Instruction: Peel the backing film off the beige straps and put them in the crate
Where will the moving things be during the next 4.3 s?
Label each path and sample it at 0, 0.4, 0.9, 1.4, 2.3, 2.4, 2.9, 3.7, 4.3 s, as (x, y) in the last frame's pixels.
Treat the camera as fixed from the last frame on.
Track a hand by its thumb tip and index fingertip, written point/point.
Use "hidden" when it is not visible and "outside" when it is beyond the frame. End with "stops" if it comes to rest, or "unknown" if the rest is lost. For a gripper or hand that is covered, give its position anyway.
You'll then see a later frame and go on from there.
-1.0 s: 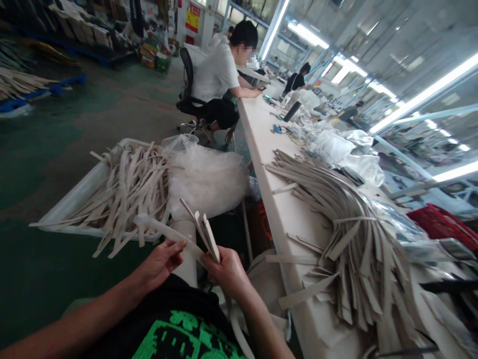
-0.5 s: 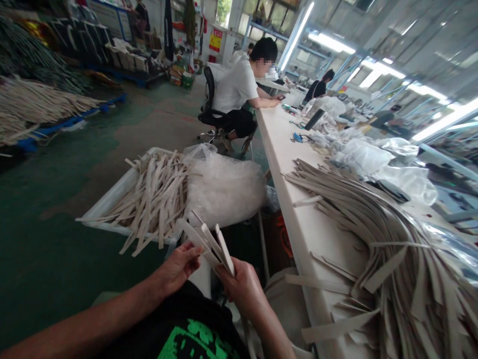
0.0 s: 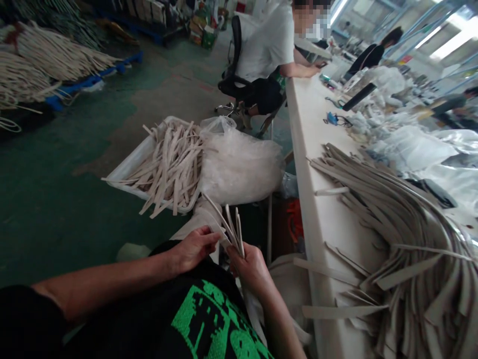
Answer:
bunch of beige straps: (236, 237) (239, 235) (239, 230) (246, 235) (249, 233) (250, 233) (290, 270) (246, 229) (271, 222)
beige strap in clear film: (217, 227) (219, 229) (222, 231) (228, 233) (245, 275) (241, 276) (218, 266) (212, 270) (194, 250)
left hand: (224, 236)/(219, 233) (224, 233)/(219, 230) (229, 235)/(226, 232) (228, 231)/(223, 226) (240, 266)/(236, 261) (235, 264)/(233, 268) (189, 191)/(198, 188) (229, 196)/(234, 208) (252, 240)/(239, 246)
right hand: (229, 247)/(231, 260) (226, 242)/(227, 255) (229, 241)/(231, 256) (234, 244)/(234, 257) (226, 249)/(222, 242) (228, 247)/(225, 245) (272, 281)/(265, 290) (231, 234)/(229, 242) (246, 230)/(246, 227)

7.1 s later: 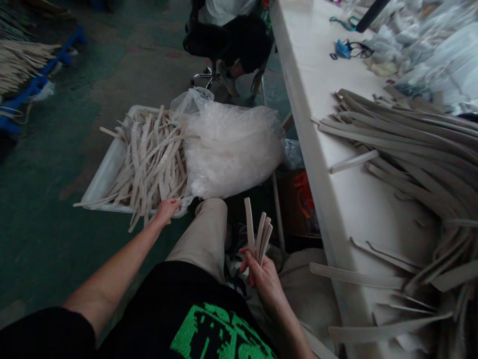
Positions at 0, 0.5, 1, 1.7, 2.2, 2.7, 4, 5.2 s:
bunch of beige straps: (259, 242) (266, 239) (263, 245) (231, 234) (272, 228) (288, 240) (264, 242) (237, 263)
clear plastic film strip: (183, 203) (159, 188) (151, 165) (191, 252) (182, 250) (157, 299) (196, 239) (179, 224)
beige strap: hidden hidden hidden hidden hidden hidden (248, 225) (216, 244)
left hand: (185, 201)/(182, 206) (149, 174)/(144, 178) (138, 144)/(135, 157) (193, 277)/(193, 269) (142, 259)/(182, 254) (180, 303)/(181, 307) (198, 227)/(192, 233) (189, 226)/(188, 224)
right hand: (245, 250)/(240, 253) (249, 251)/(244, 250) (242, 256)/(240, 256) (206, 240)/(202, 244) (241, 235)/(235, 234) (250, 251)/(245, 245) (248, 260)/(230, 249) (225, 278)/(220, 281)

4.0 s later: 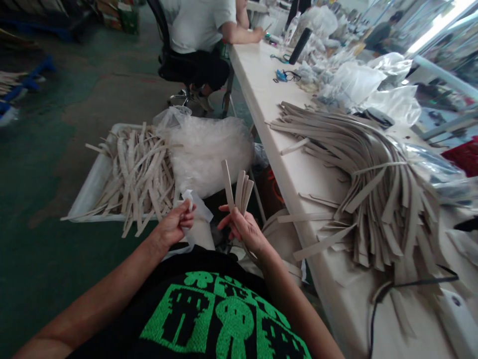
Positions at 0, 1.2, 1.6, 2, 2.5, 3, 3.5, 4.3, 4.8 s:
bunch of beige straps: (240, 196) (225, 223) (217, 211) (205, 210) (210, 221) (208, 215) (214, 213) (218, 211) (211, 215)
clear plastic film strip: (193, 209) (179, 195) (183, 204) (161, 203) (160, 205) (166, 210) (166, 210) (179, 212) (208, 238)
beige strap: (229, 187) (208, 213) (201, 211) (177, 206) (183, 215) (187, 213) (191, 215) (202, 222) (227, 260)
left hand: (193, 200)/(189, 206) (187, 192)/(185, 198) (198, 208)/(195, 217) (187, 215)/(184, 226) (183, 217)/(180, 227) (188, 216)/(181, 229) (187, 214)/(180, 228) (196, 218)/(188, 227) (210, 239)/(210, 251)
right hand: (231, 206)/(219, 211) (218, 233)/(215, 240) (205, 224)/(205, 235) (200, 226)/(208, 238) (198, 229)/(209, 242) (202, 227)/(211, 241) (205, 225)/(212, 240) (208, 225)/(213, 238) (200, 230)/(196, 227)

